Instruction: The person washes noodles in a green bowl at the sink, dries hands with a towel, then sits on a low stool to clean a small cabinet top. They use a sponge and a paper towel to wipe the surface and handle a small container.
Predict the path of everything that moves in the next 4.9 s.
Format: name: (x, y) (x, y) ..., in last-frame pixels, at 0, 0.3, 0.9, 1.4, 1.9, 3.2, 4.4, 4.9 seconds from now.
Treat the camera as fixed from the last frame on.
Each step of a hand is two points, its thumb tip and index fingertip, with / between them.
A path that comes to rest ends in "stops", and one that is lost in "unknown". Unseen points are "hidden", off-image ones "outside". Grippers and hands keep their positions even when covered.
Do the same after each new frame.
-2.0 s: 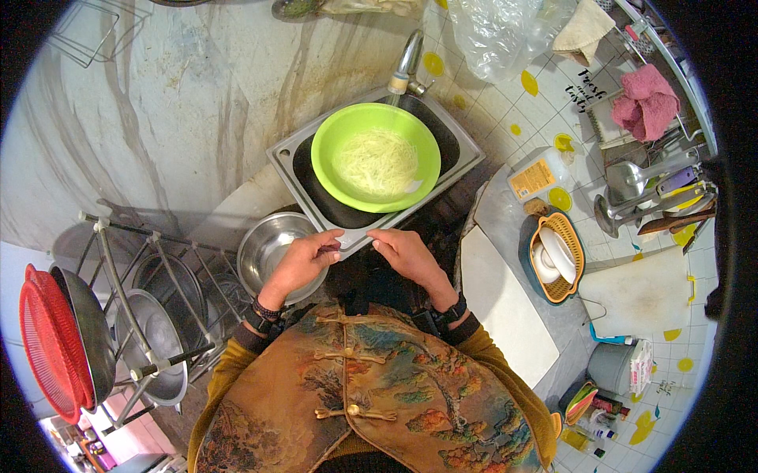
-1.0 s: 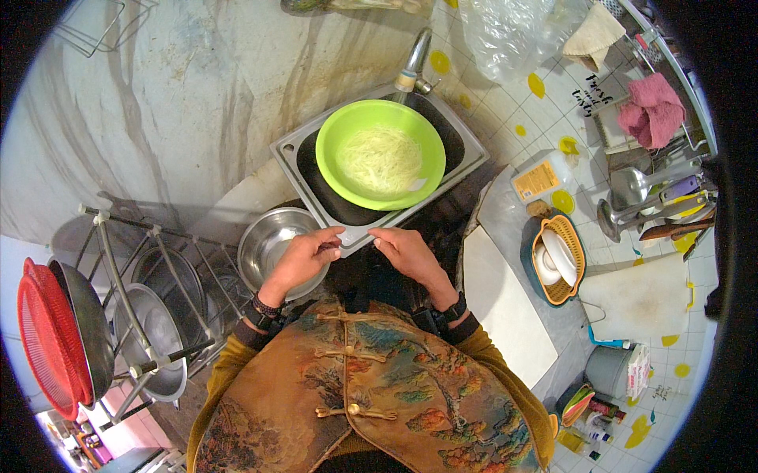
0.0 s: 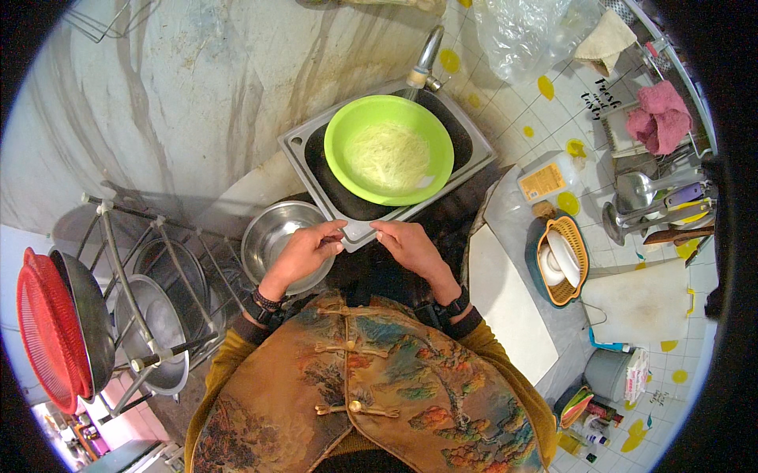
left hand: (340, 248)/(344, 223) (340, 248)/(344, 223) (331, 238)/(332, 213) (349, 214)/(350, 193) (348, 210)/(345, 190) (356, 202)/(353, 181) stops
right hand: (378, 236)/(373, 226) (378, 237)/(374, 227) (396, 207)/(389, 197) (400, 200)/(387, 199) (413, 165)/(410, 145) (401, 184)/(379, 165) (431, 101)/(437, 103) (433, 117)/(438, 123)

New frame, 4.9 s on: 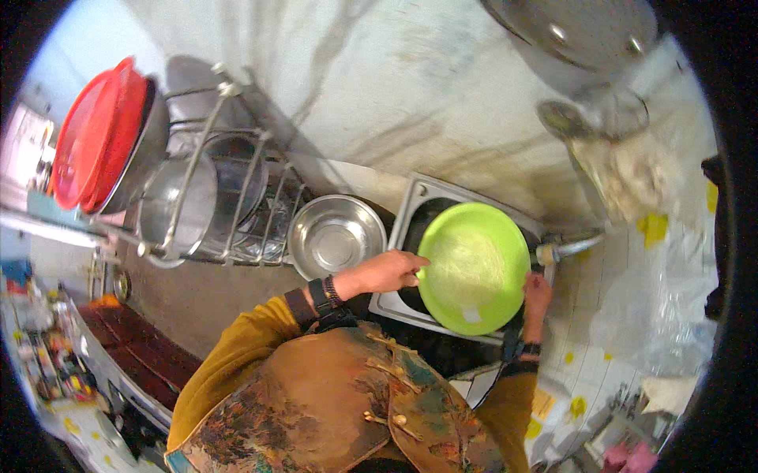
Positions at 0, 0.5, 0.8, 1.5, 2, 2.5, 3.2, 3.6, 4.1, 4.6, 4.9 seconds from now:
left hand: (415, 284)/(428, 263) (373, 292)/(389, 269) (351, 301)/(369, 264) (254, 325)/(254, 292) (141, 327)/(130, 310) (113, 325)/(104, 315) (77, 289)/(71, 284) (60, 277)/(55, 275) (47, 265)/(42, 265) (34, 267)/(30, 268) (27, 270)/(25, 271)
right hand: (529, 272)/(527, 279) (480, 278)/(488, 286) (455, 262)/(462, 248) (258, 303)/(260, 298) (137, 294)/(139, 290) (102, 266)/(104, 262) (84, 240)/(85, 235) (60, 241)/(61, 238) (47, 248)/(47, 248) (34, 259)/(33, 260) (27, 259)/(30, 259)

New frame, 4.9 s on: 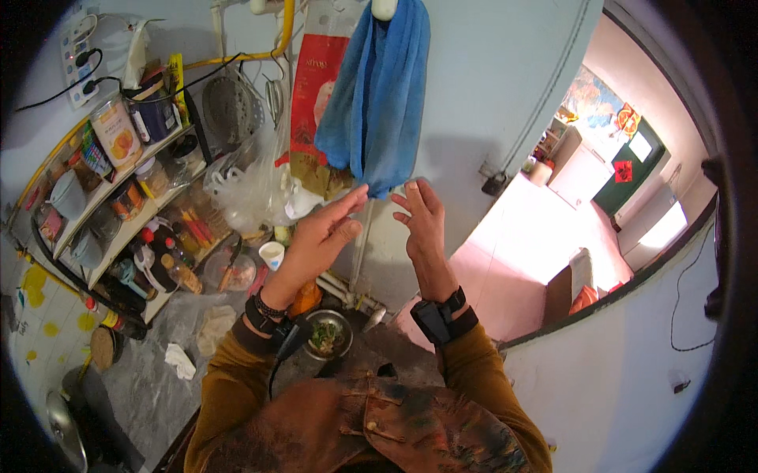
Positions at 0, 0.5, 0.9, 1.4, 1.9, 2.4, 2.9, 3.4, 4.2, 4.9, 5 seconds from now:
blue towel: (377, 101) (396, 112) (366, 129) (378, 120) (362, 110) (373, 108) (388, 105) (397, 108) (388, 119) (374, 104) (372, 102)
left hand: (359, 225)/(361, 188) (367, 176)/(360, 144) (369, 158)/(375, 143) (412, 159)/(373, 123) (363, 125)/(352, 114) (368, 145)/(395, 127) (447, 183)/(399, 122) (459, 208)/(409, 144) (338, 189)/(372, 175) (348, 160)/(352, 147) (348, 155)/(353, 142)
right hand: (410, 184)/(408, 182) (449, 180)/(443, 178) (426, 166)/(416, 140) (383, 173)/(367, 145) (360, 171)/(352, 140) (381, 168)/(372, 142) (407, 145)/(388, 133) (396, 155)/(389, 135) (442, 146)/(393, 119) (417, 156)/(386, 124) (408, 173)/(391, 127)

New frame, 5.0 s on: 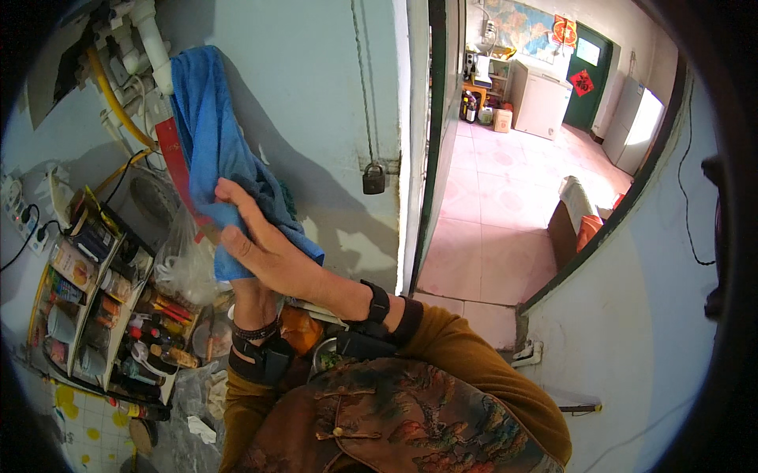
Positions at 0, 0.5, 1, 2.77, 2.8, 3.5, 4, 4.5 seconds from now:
blue towel: (223, 160) (212, 151) (222, 152) (232, 161) (232, 161) (239, 153) (232, 154) (229, 155)
padlock on a light pull cord: (373, 180) (373, 180) (373, 180) (381, 186) (381, 190) (371, 195) (379, 190) (383, 189)
left hand: (224, 219)/(231, 201) (218, 221)/(221, 204) (227, 221)/(229, 200) (307, 258)/(289, 242) (303, 259)/(285, 243) (297, 247)/(288, 233) (289, 245)/(274, 229) (287, 246)/(265, 228)
right hand: (233, 235)/(223, 187) (236, 244)/(244, 201) (236, 239)/(232, 182) (377, 173)/(379, 154) (375, 175)/(376, 156) (364, 194)/(372, 171) (365, 192)/(378, 169) (369, 192)/(383, 160)

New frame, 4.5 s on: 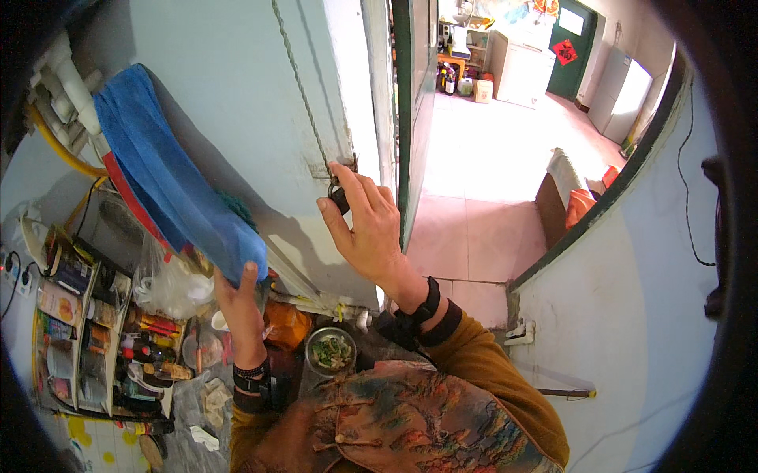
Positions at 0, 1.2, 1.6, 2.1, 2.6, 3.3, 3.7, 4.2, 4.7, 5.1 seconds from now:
blue towel: (175, 177) (187, 211) (188, 210) (181, 181) (181, 181) hidden hidden hidden hidden hidden
padlock on a light pull cord: (339, 197) (348, 193) (342, 214) (325, 248) (326, 192) hidden hidden hidden hidden hidden
left hand: (249, 263)/(227, 244) (254, 282)/(230, 260) (264, 291)/(242, 262) (349, 300)/(348, 280) (487, 241)/(483, 234) (526, 182)/(521, 177) (520, 129)/(519, 127) (527, 116)/(527, 119) (532, 99)/(532, 102) (527, 81)/(528, 83)
right hand: (324, 202)/(336, 164) (332, 205)/(340, 168) (326, 230)/(334, 191) (317, 273)/(322, 220) (496, 238)/(503, 212) (524, 171)/(519, 152) (506, 135)/(499, 109) (519, 112)/(512, 89) (524, 97)/(517, 80) (521, 81)/(512, 65)

